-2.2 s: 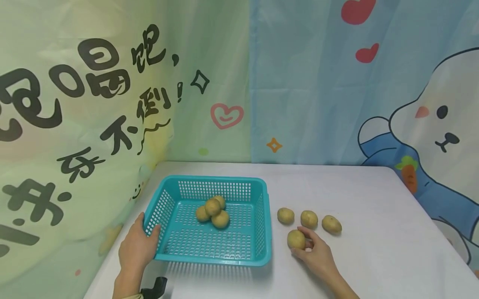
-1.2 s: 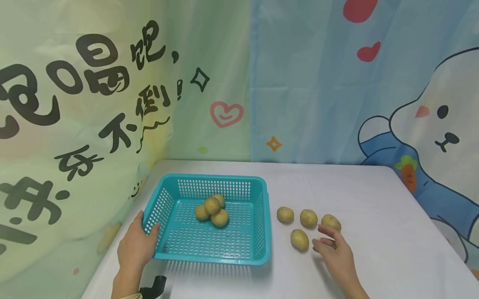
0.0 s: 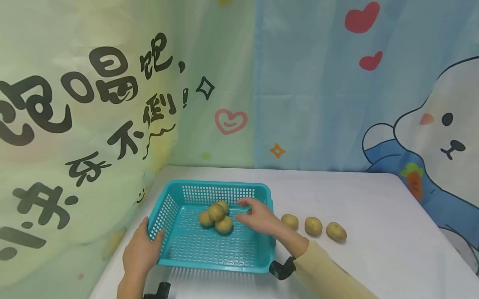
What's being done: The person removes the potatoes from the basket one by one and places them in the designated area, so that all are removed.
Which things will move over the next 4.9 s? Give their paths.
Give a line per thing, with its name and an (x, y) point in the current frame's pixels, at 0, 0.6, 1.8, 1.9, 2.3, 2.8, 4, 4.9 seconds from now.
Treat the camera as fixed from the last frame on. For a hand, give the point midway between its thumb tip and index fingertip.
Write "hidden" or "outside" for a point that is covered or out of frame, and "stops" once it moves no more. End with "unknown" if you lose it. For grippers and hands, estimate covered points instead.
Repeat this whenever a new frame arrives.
yellow potato: (216, 212) (216, 212) (216, 213) (216, 213) (222, 208) (234, 209) (282, 250) (332, 259)
right hand: (242, 207) (226, 195) (218, 210) (218, 210) (223, 208) (235, 209) (283, 248) (330, 254)

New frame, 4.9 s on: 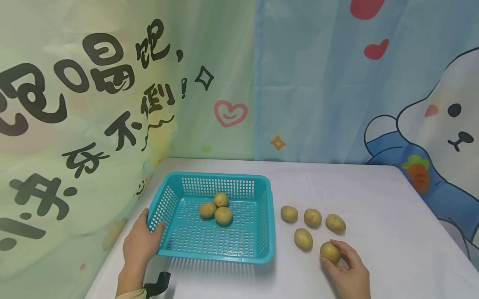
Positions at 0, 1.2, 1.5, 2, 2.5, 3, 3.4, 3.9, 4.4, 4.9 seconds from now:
yellow potato: (330, 252) (326, 241) stops
right hand: (329, 247) (331, 238) (335, 241) (331, 223) (277, 207) (248, 212) (240, 206) (231, 194) (230, 207) (229, 215)

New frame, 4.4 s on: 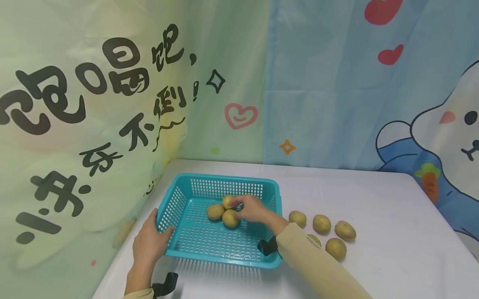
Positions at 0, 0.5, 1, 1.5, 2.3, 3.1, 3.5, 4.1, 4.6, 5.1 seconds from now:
yellow potato: (231, 218) (232, 220) (231, 227) (231, 228) (240, 222) (281, 226) (300, 250) (297, 268) stops
right hand: (238, 209) (236, 218) (235, 226) (234, 225) (243, 222) (281, 223) (300, 246) (297, 265) stops

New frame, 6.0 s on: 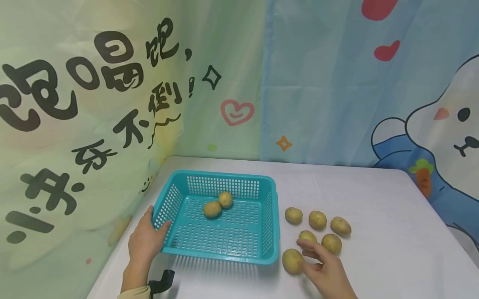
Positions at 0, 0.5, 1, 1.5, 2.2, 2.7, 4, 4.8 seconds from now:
yellow potato: (225, 199) (225, 199) (225, 199) (225, 199) (225, 200) (225, 201) (228, 209) (248, 210)
right hand: (301, 247) (279, 217) (250, 198) (242, 184) (229, 189) (230, 198) (232, 209) (248, 210)

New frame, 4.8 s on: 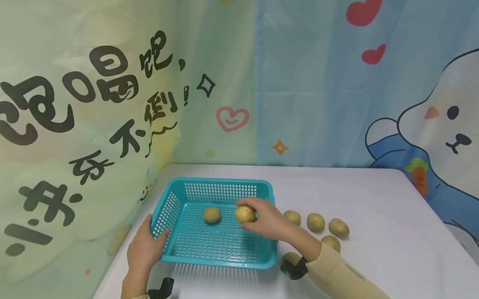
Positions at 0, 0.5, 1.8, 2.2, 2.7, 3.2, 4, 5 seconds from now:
yellow potato: (245, 214) (275, 223) (319, 268) (319, 266) (321, 270) stops
right hand: (245, 214) (274, 219) (316, 262) (318, 261) (320, 264) (326, 263) (291, 220) (241, 192)

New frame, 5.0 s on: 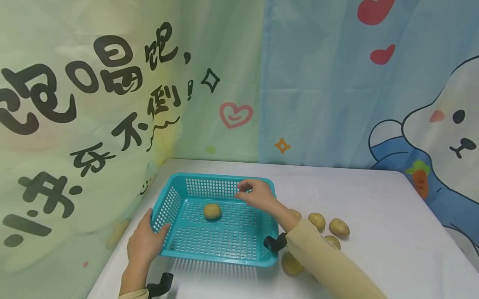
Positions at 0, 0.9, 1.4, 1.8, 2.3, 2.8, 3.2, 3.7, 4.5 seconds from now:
yellow potato: (212, 212) (212, 212) (211, 212) (211, 213) (211, 213) (217, 206) (230, 206) (263, 215) (330, 242)
right hand: (243, 190) (222, 196) (215, 208) (216, 213) (216, 212) (218, 207) (230, 207) (261, 211) (328, 234)

